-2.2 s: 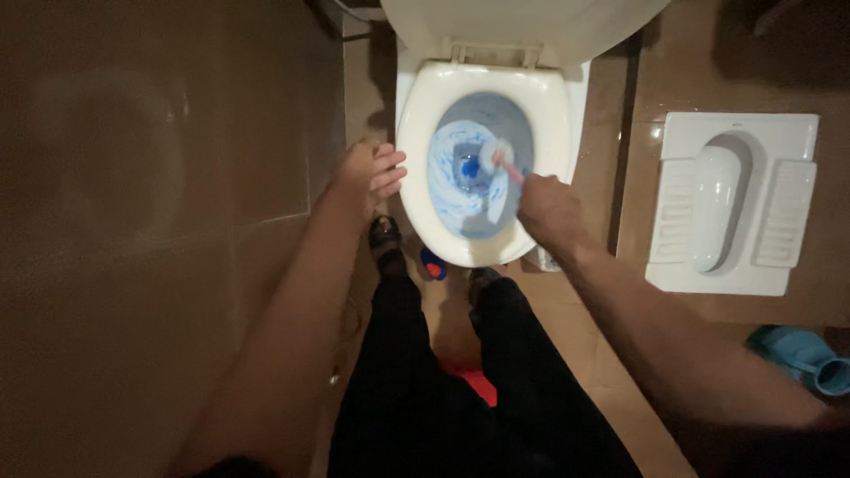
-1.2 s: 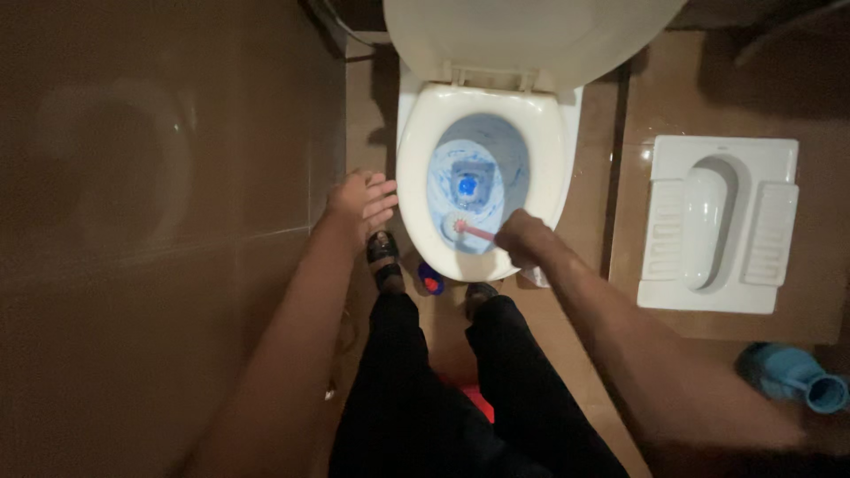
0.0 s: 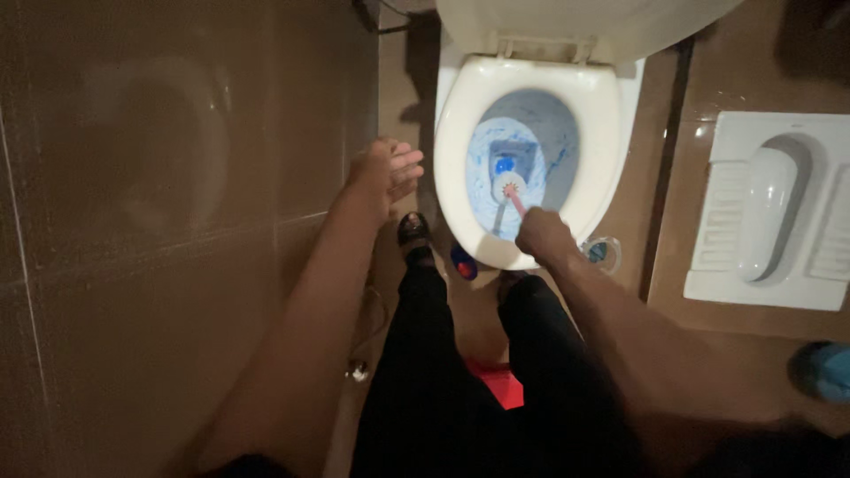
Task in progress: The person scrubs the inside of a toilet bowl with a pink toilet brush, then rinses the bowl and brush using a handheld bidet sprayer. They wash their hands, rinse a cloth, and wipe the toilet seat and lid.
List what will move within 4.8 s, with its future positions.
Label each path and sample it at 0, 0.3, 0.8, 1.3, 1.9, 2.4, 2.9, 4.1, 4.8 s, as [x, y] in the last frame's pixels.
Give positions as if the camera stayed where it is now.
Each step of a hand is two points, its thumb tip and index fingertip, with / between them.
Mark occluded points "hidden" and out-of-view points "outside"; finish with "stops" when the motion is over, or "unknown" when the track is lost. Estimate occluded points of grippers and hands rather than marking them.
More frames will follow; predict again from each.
pink toilet brush: [517, 203] [505, 186] [505, 211] [524, 219] [483, 161] [512, 207] [518, 198] [485, 220] [516, 231]
left hand: [389, 142]/[410, 148] [396, 144]/[417, 151] [394, 133]/[419, 139] [405, 120]/[426, 125] [414, 126]/[432, 134] [436, 142]/[445, 143] [449, 190]/[466, 179] [493, 249]/[495, 249] [473, 245]/[486, 253]
right hand: [526, 231]/[528, 226] [512, 235]/[513, 224] [529, 252]/[508, 214] [542, 249]/[544, 244] [505, 181]/[501, 190] [514, 208]/[523, 213] [524, 212]/[535, 217] [498, 237]/[490, 255] [536, 267]/[540, 256]

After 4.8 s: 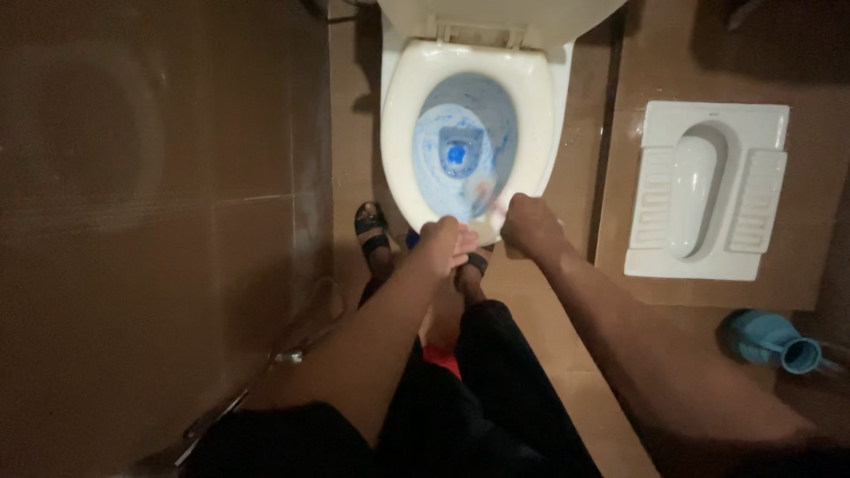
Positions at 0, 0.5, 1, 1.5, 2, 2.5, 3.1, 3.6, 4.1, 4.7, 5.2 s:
pink toilet brush: [493, 203] [508, 159] [474, 188] [500, 162] [511, 136] [499, 126] [481, 125] [442, 172] [520, 112] [497, 178] [485, 140]
left hand: [452, 223]/[465, 230] [434, 212]/[448, 215] [429, 204]/[443, 207] [423, 200]/[435, 203] [415, 192]/[431, 193] [421, 186]/[440, 187] [417, 180]/[432, 182] [386, 197]/[402, 197] [379, 190]/[398, 190] [410, 219]/[427, 219] [427, 154]/[439, 156]
right hand: [515, 236]/[518, 225] [519, 194]/[519, 191] [494, 194]/[500, 208] [520, 185]/[530, 186] [525, 164]/[522, 176] [500, 159]/[501, 157] [498, 162]/[492, 161] [458, 202]/[465, 195] [540, 141]/[545, 143] [511, 189]/[516, 186] [517, 155]/[513, 150]

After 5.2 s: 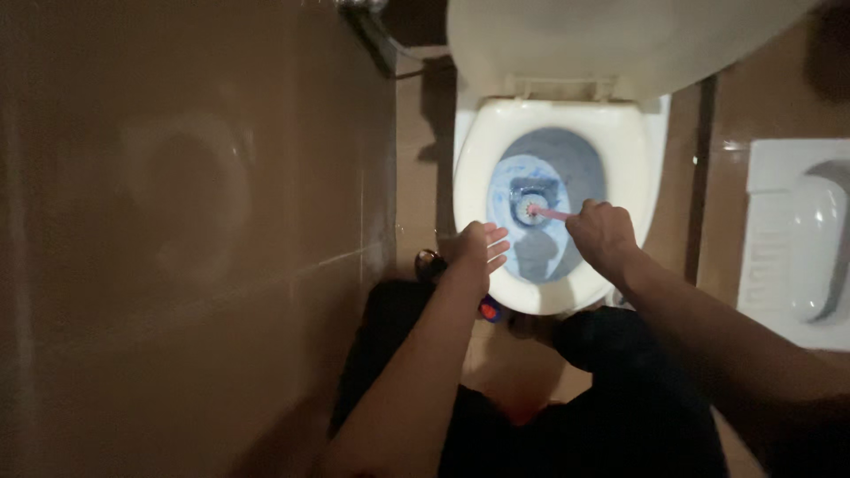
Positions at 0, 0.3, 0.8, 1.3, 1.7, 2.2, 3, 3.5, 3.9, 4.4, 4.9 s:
pink toilet brush: [549, 214] [536, 193] [540, 195] [550, 200] [539, 208] [544, 205] [563, 193] [557, 187] [567, 200] [574, 246] [570, 262]
left hand: [481, 227]/[495, 226] [481, 210]/[494, 209] [479, 206]/[493, 204] [474, 206]/[487, 202] [471, 204]/[485, 200] [470, 194]/[486, 190] [468, 192]/[483, 189] [466, 196]/[480, 194] [469, 204]/[482, 200] [463, 215]/[479, 212] [456, 226]/[474, 220]
right hand: [587, 234]/[583, 227] [571, 218]/[567, 217] [560, 209]/[560, 213] [594, 211]/[585, 204] [574, 237]/[564, 232] [561, 224]/[568, 222] [589, 212]/[592, 202] [591, 197]/[590, 191] [605, 197]/[621, 196] [611, 264]/[620, 266] [599, 281]/[603, 285]

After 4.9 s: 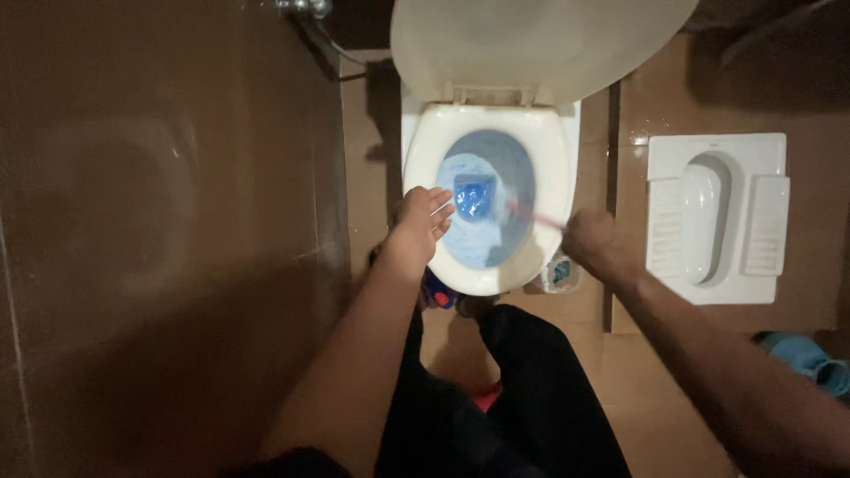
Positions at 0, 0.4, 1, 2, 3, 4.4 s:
pink toilet brush: [534, 216] [524, 243] [516, 245] [506, 147] [511, 149] [508, 160]
right hand: [561, 228]/[565, 234] [562, 250]/[572, 254] [540, 231]/[539, 224] [527, 153]/[523, 157] [537, 171]/[538, 167] [512, 180]/[509, 181]

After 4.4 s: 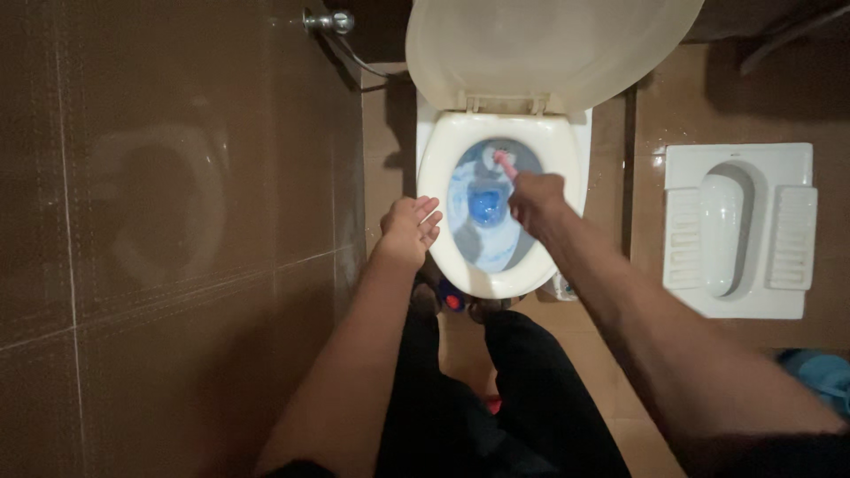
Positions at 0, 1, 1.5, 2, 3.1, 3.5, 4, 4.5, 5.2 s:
pink toilet brush: [507, 167] [508, 171] [491, 180] [505, 173] [502, 174] [489, 206] [525, 230] [517, 220] [519, 243]
left hand: [411, 203]/[427, 199] [406, 201]/[424, 199] [409, 202]/[426, 200] [408, 201]/[426, 198] [405, 204]/[423, 202] [403, 198]/[422, 198] [410, 202]/[427, 200] [416, 202]/[433, 197] [446, 271]/[461, 264]
right hand: [510, 188]/[508, 189] [515, 198]/[521, 197] [517, 189]/[516, 198] [522, 185]/[519, 187] [518, 189]/[509, 180] [514, 230]/[513, 243] [553, 232]/[551, 226] [549, 252]/[549, 247] [559, 272]/[556, 259]

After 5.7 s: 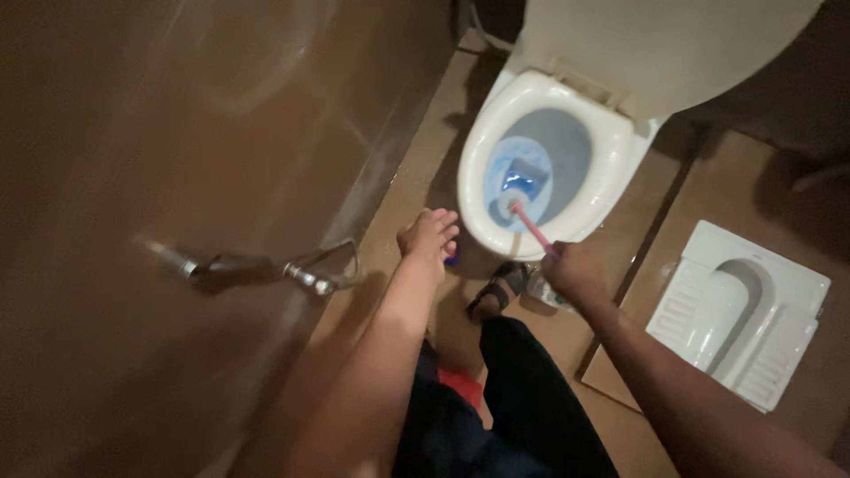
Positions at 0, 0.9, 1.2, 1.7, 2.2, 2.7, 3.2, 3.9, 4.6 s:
pink toilet brush: [531, 227] [493, 213] [493, 218] [482, 219] [483, 224] [479, 239] [508, 263] [584, 242] [584, 251]
chrome handheld bidet sprayer: [219, 266] [219, 266] [219, 266] [196, 263] [230, 278] [370, 216] [483, 226] [547, 175] [538, 151]
left hand: [428, 209]/[446, 211] [263, 261]/[232, 292] [253, 246]/[223, 280] [233, 231]/[238, 243] [278, 248]/[277, 244] [401, 210]/[410, 211] [494, 223]/[473, 254] [538, 180]/[500, 213] [531, 156]/[496, 183]
right hand: [547, 254]/[550, 252] [515, 230]/[515, 236] [511, 220]/[508, 229] [498, 228]/[495, 232] [500, 232]/[504, 239] [483, 249]/[479, 267] [515, 285]/[506, 287] [603, 344]/[611, 295] [603, 332]/[613, 299]

